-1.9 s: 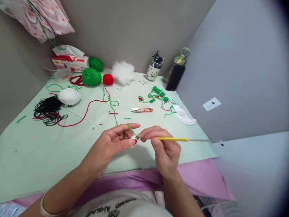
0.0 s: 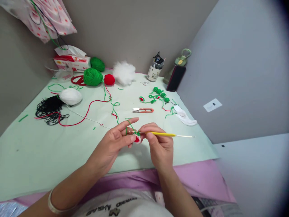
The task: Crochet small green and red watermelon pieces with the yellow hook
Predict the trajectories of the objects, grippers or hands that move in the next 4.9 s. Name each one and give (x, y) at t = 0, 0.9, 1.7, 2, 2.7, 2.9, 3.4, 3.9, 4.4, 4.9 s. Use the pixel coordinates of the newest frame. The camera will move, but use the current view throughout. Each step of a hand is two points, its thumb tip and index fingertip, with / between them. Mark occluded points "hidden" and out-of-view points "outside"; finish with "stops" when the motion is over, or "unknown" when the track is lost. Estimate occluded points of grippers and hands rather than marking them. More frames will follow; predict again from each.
yellow crochet hook: (163, 134) (161, 135) (169, 135) (170, 137) (164, 132) (167, 130) (171, 147) (145, 171) (165, 138) (162, 134)
left hand: (137, 135)/(138, 118) (141, 141)/(141, 124) (134, 136)/(137, 133) (136, 136)/(138, 134) (136, 137)/(138, 128) (135, 137)/(138, 129) (134, 137)/(135, 126) (137, 136)/(138, 122) stops
right hand: (148, 133)/(142, 131) (147, 134)/(140, 134) (154, 132)/(147, 132) (153, 133)/(147, 134) (151, 131)/(145, 133) (155, 131)/(148, 135) (151, 142)/(143, 142) (137, 147)/(129, 143) (145, 135)/(139, 133) (147, 132)/(141, 132)

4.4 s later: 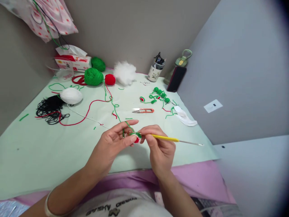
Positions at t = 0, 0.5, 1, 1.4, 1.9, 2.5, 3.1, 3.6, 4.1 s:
yellow crochet hook: (164, 138) (162, 134) (163, 136) (162, 134) (165, 128) (156, 168) (165, 137) (162, 133) (165, 132)
right hand: (145, 135)/(139, 133) (147, 131)/(140, 132) (148, 134)/(141, 134) (149, 132)/(143, 134) (155, 128)/(148, 133) (141, 146)/(134, 142) (147, 134)/(140, 133) (149, 131)/(143, 133) (152, 130)/(145, 131)

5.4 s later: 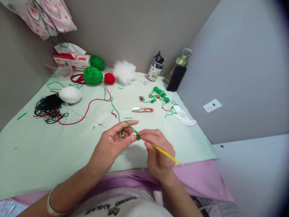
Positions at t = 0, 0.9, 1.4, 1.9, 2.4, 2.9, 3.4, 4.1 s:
yellow crochet hook: (163, 153) (158, 149) (163, 130) (163, 125) (164, 128) (163, 155) (162, 133) (160, 130)
right hand: (147, 143)/(138, 139) (145, 137)/(138, 134) (151, 129)/(144, 130) (156, 124)/(150, 131) (153, 128)/(145, 131) (146, 143)/(138, 138) (149, 130)/(142, 132) (147, 129)/(142, 129)

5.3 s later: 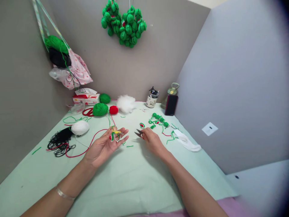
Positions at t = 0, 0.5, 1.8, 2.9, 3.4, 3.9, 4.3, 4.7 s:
yellow crochet hook: (117, 133) (131, 140) (120, 163) (132, 175) (142, 177) (142, 176) (142, 178) (146, 169)
small crocheted watermelon piece: (112, 137) (121, 144) (120, 150) (131, 155) (132, 156) (131, 157) (131, 157) (132, 155)
orange thread snips: (141, 134) (139, 141) (140, 158) (137, 155) (138, 153) (139, 154) (142, 147) (148, 145)
left hand: (115, 131)/(115, 130) (125, 137)/(125, 138) (124, 142)/(121, 148) (130, 148)/(128, 150) (131, 151)/(129, 151) (131, 152)/(129, 151) (131, 152)/(129, 153) (132, 150)/(130, 150)
right hand: (144, 135)/(140, 135) (127, 143)/(127, 147) (142, 150)/(131, 169) (142, 156)/(134, 163) (140, 155)/(138, 161) (139, 153)/(138, 164) (136, 155)/(137, 151) (145, 147)/(146, 150)

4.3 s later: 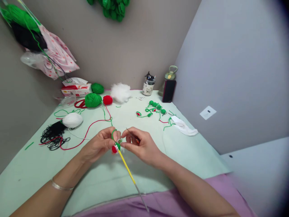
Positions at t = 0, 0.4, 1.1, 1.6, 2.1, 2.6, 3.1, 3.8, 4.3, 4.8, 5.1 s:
yellow crochet hook: (127, 168) (133, 159) (130, 166) (130, 170) (129, 172) (129, 172) (129, 152) (127, 153) (126, 153) (131, 148) (132, 148)
small crocheted watermelon piece: (116, 148) (118, 145) (116, 147) (117, 151) (117, 151) (116, 151) (113, 141) (110, 152) (110, 151) (112, 154) (114, 155)
orange thread snips: (131, 136) (138, 133) (128, 143) (129, 148) (127, 148) (126, 148) (130, 134) (115, 134) stops
left hand: (114, 142)/(114, 143) (117, 139)/(116, 140) (117, 142)/(115, 143) (118, 145)/(118, 145) (117, 145)/(116, 144) (116, 144)/(115, 144) (114, 133)/(113, 133) (111, 151)/(114, 138) (109, 151)/(112, 133) (111, 155)/(113, 132) (111, 152)/(114, 133)
right hand: (121, 144)/(123, 140) (134, 135)/(134, 138) (130, 139)/(126, 155) (129, 143)/(129, 161) (128, 144)/(126, 162) (125, 143)/(126, 161) (126, 140)/(126, 126) (112, 155)/(113, 148) (112, 151)/(115, 147) (117, 149)/(114, 148) (120, 148)/(114, 149)

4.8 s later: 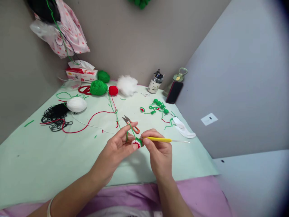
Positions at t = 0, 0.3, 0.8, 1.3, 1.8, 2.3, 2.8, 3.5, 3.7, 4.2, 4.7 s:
yellow crochet hook: (159, 139) (161, 139) (169, 139) (170, 157) (169, 143) (171, 144) (168, 139) (156, 167) (167, 158) (149, 164) (166, 148)
small crocheted watermelon piece: (137, 143) (138, 144) (136, 143) (136, 142) (136, 142) (133, 138) (137, 143) (137, 142) stops
left hand: (138, 143)/(135, 122) (138, 141)/(136, 123) (136, 139)/(136, 124) (136, 141)/(134, 123) (137, 139)/(137, 125) (135, 136)/(138, 126) (138, 139)/(140, 128) (139, 140)/(138, 126) (138, 139)/(141, 129) (141, 141)/(139, 126) (140, 140)/(141, 133)
right hand: (143, 139)/(142, 137) (148, 138)/(143, 138) (155, 138)/(149, 140) (151, 147)/(143, 147) (153, 140)/(146, 140) (153, 140)/(148, 138) (156, 139)/(148, 140) (143, 150)/(137, 145) (150, 147)/(143, 142) (143, 146)/(137, 140) (151, 141)/(146, 138)

